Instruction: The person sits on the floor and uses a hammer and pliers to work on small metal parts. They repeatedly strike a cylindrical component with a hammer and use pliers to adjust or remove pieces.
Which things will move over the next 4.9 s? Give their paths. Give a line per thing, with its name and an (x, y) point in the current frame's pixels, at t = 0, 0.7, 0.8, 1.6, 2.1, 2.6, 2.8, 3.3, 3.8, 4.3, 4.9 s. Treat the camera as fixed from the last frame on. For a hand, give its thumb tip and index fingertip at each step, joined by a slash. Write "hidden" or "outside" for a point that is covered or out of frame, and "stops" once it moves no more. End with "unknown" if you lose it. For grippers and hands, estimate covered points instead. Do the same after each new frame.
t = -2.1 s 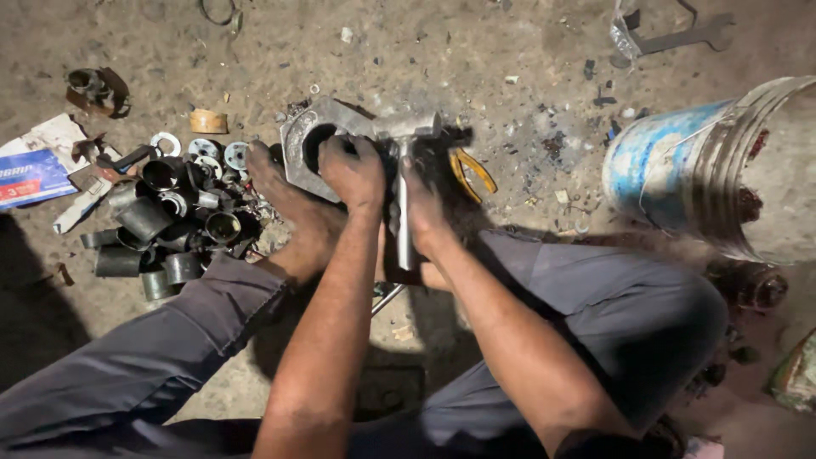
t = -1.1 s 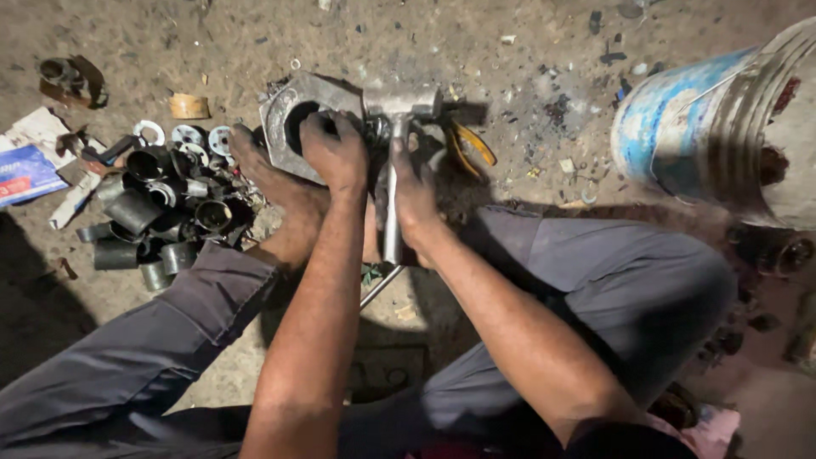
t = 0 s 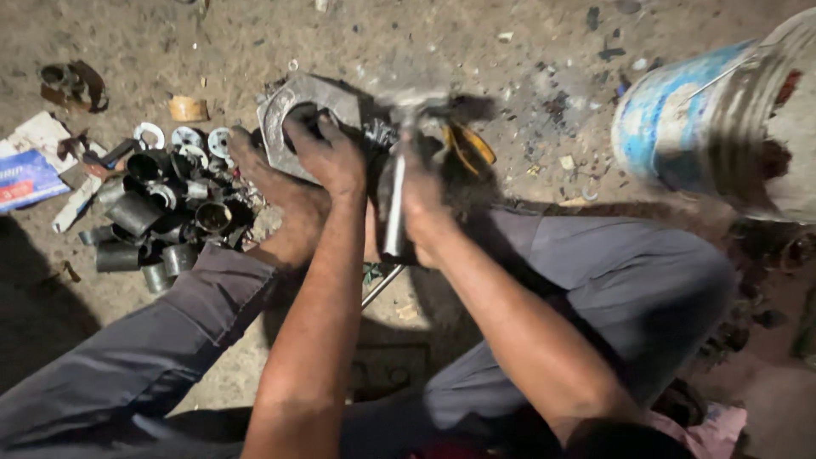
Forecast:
steel hammer: (405, 138) (378, 146) (403, 139) (384, 140) (386, 136) (403, 139) (420, 136) (379, 144) (384, 145) (410, 136) (406, 162)
dark cylindrical metal component: (374, 134) (370, 136) (370, 137) (365, 134) (362, 133) (368, 133) (373, 131) (366, 131) (359, 132) (360, 133) (314, 260)
left hand: (323, 118)/(311, 110) (321, 120)/(311, 113) (321, 121)/(310, 113) (319, 118)/(302, 109) (316, 121)/(302, 110) (313, 120)/(297, 107) (316, 118)/(303, 107) (313, 122)/(285, 110) (310, 117)/(299, 109) (366, 146)/(352, 143) (283, 232)/(298, 231)
right hand: (409, 137)/(396, 165) (374, 142)/(374, 183) (405, 136)/(391, 174) (378, 139)/(374, 176) (382, 133)/(380, 167) (401, 138)/(391, 165) (411, 140)/(394, 166) (371, 134)/(369, 140) (380, 140)/(375, 176) (397, 142)/(402, 112) (349, 272)/(316, 207)

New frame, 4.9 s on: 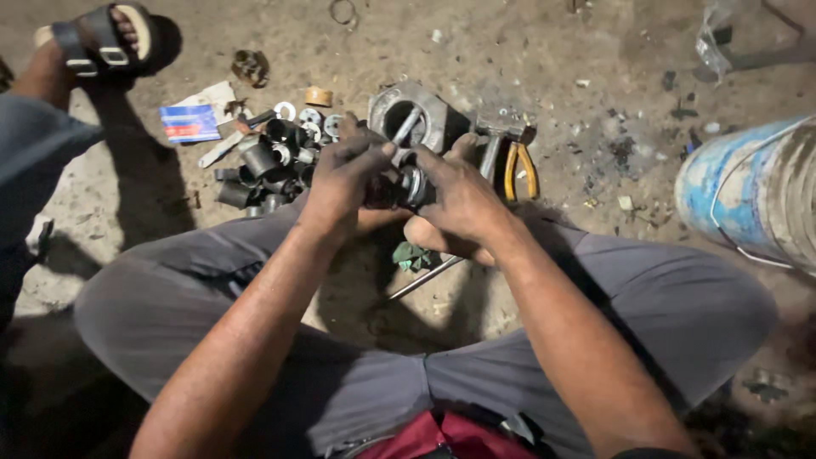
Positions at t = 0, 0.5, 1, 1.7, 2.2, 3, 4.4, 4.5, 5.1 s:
yellow-handled pliers: (519, 163) (519, 163) (519, 163) (514, 147) (521, 144) (414, 231) (410, 266) (414, 263) (409, 257)
dark cylindrical metal component: (400, 186) (402, 258) (407, 247) (415, 213) (385, 210) (382, 195) (378, 226) (395, 213) (377, 184)
left hand: (389, 151)/(397, 158) (374, 228)/(372, 243) (395, 226)/(382, 228) (400, 205)/(387, 204) (373, 182)/(358, 189) (381, 203)/(373, 199) (367, 214)/(398, 178) (375, 206)/(412, 188) (359, 178)/(390, 179)
right hand: (420, 209)/(414, 148) (436, 259)/(414, 221) (414, 257)/(426, 210) (495, 173)/(531, 151) (505, 172)/(521, 167) (418, 261)/(405, 251) (404, 290)/(394, 290) (412, 287)/(400, 280) (406, 265)/(406, 251)

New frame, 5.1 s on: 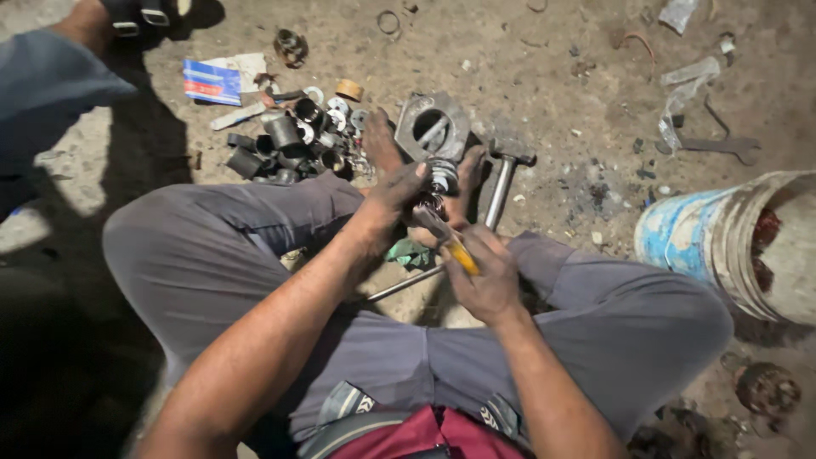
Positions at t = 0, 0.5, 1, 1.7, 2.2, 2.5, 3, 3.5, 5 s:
yellow-handled pliers: (451, 245) (548, 197) (600, 188) (589, 198) (493, 227) (508, 225) (510, 227) hidden (424, 301)
dark cylindrical metal component: (433, 179) (465, 216) (475, 224) (433, 188) (397, 169) (417, 165) (429, 172) (447, 221) (444, 260)
copper wire coil: hidden hidden hidden (466, 207) (427, 147) (450, 162) (460, 156) hidden hidden
left hand: (423, 169)/(442, 178) (464, 227)/(460, 224) (465, 256)/(478, 216) (457, 196)/(421, 139) (379, 140)/(404, 132) (416, 153)/(429, 147) (443, 190)/(433, 156) (451, 233)/(448, 203) (416, 259)/(422, 268)
right hand: (448, 251)/(451, 238) (482, 221)/(490, 199) (485, 220)/(493, 192) (500, 221)/(502, 198) (442, 265)/(440, 237) (441, 260)/(443, 230) (446, 256)/(444, 235) (468, 250)/(480, 190) (431, 269)/(433, 247)

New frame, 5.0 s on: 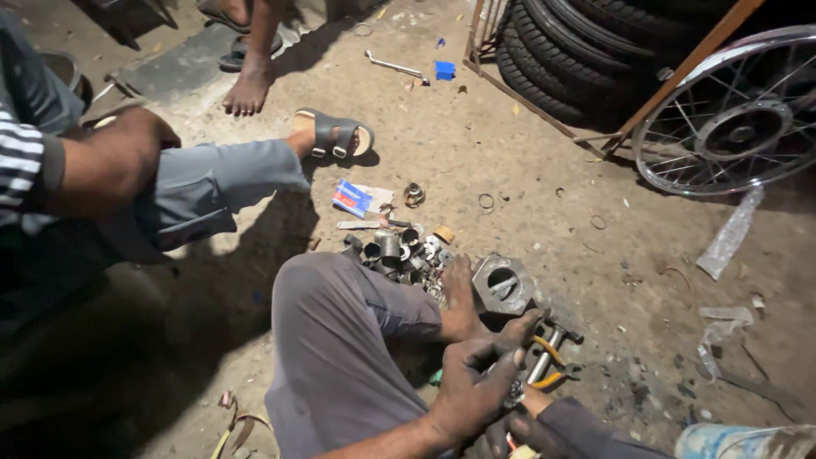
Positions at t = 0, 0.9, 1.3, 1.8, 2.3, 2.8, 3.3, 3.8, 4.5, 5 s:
yellow-handled pliers: (552, 365) (552, 365) (552, 365) (552, 365) (552, 365) (550, 354) (552, 348) (546, 349) (561, 341) (578, 325)
dark cylindrical metal component: (510, 389) hidden hidden hidden (505, 455) (468, 311) (474, 289) (465, 274) (467, 281) (488, 284)
copper wire coil: hidden hidden hidden hidden hidden hidden (502, 278) (488, 258) (492, 267) (522, 256)
left hand: (518, 360)/(519, 371) outside outside outside outside (478, 328)/(476, 315) (489, 299)/(492, 287) (483, 280)/(484, 267) (484, 293)/(487, 270) (499, 300)/(508, 269)
right hand: (480, 403)/(485, 383) (474, 364)/(480, 348) (484, 350)/(492, 335) (492, 348)/(498, 333) (523, 399)/(521, 372) (542, 338)/(550, 358) (525, 355)/(538, 359) (531, 357)/(551, 359) (576, 336)/(574, 338) (569, 370)/(562, 356)

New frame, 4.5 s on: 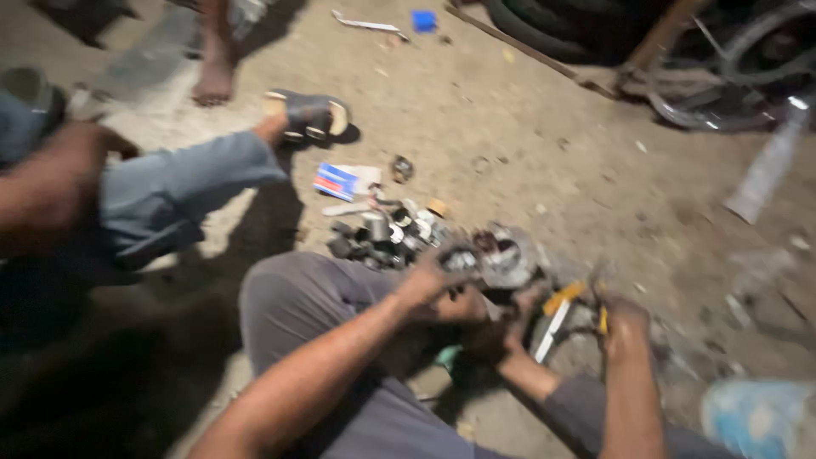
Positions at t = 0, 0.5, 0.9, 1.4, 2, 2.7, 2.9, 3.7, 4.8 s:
yellow-handled pliers: (584, 297) (612, 313) (562, 319) (561, 313) (520, 330) (542, 317) (519, 320) (552, 312) (542, 305)
dark cylindrical metal component: (459, 264) (481, 269) (489, 276) (504, 284) (499, 282) (486, 266) (485, 273) (478, 279) (499, 277)
copper wire coil: (486, 242) (515, 228) (524, 243) (532, 264) hidden hidden hidden hidden hidden
left hand: (481, 274)/(480, 247) (496, 286)/(503, 245) (503, 298)/(513, 261) (511, 302)/(521, 232) (517, 281)/(496, 273) (470, 243)/(501, 253) (474, 247)/(498, 256) (472, 241)/(490, 257) (509, 275)/(513, 262)
right hand: (602, 286)/(600, 288) (590, 354)/(580, 337) (532, 345)/(531, 312) (518, 329)/(516, 316) (507, 334)/(507, 339) (528, 327)/(522, 322) (517, 342)/(511, 319) (522, 330)/(522, 316) (526, 320)/(533, 308)

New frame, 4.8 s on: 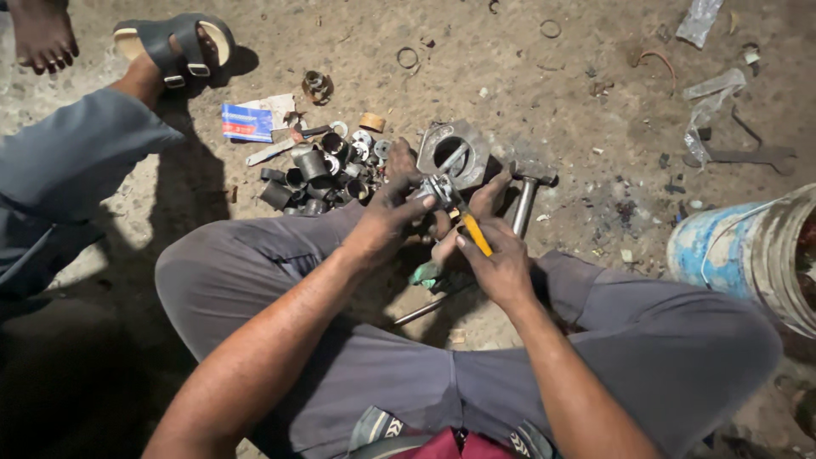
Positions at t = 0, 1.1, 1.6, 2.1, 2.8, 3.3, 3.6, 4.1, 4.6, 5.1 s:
yellow-handled pliers: (467, 222) (511, 189) stops
dark cylindrical metal component: (425, 201) (460, 232) (453, 233) (436, 232) (443, 227) (447, 232) (428, 230) (445, 227) (441, 222) (453, 214)
round silver disc with holes: hidden hidden (480, 235) (482, 234) (473, 218) (477, 232) (505, 225) (511, 231) (508, 220) (492, 236)
left hand: (433, 197)/(438, 182) (467, 256)/(465, 207) (462, 254)/(469, 216) (423, 214)/(454, 224) (462, 231)/(455, 218) (459, 229)/(455, 235) (425, 180)/(449, 211) (425, 209)/(458, 210) (426, 200)/(456, 204) (455, 215)/(464, 194)
right hand: (462, 240)/(468, 226) (474, 246)/(468, 205) (476, 246)/(466, 218) (485, 241)/(470, 216) (476, 235)/(474, 203) (463, 256)/(472, 219) (492, 234)/(498, 207) (496, 228)/(497, 215) (510, 231)/(510, 200) (466, 245)/(481, 201)

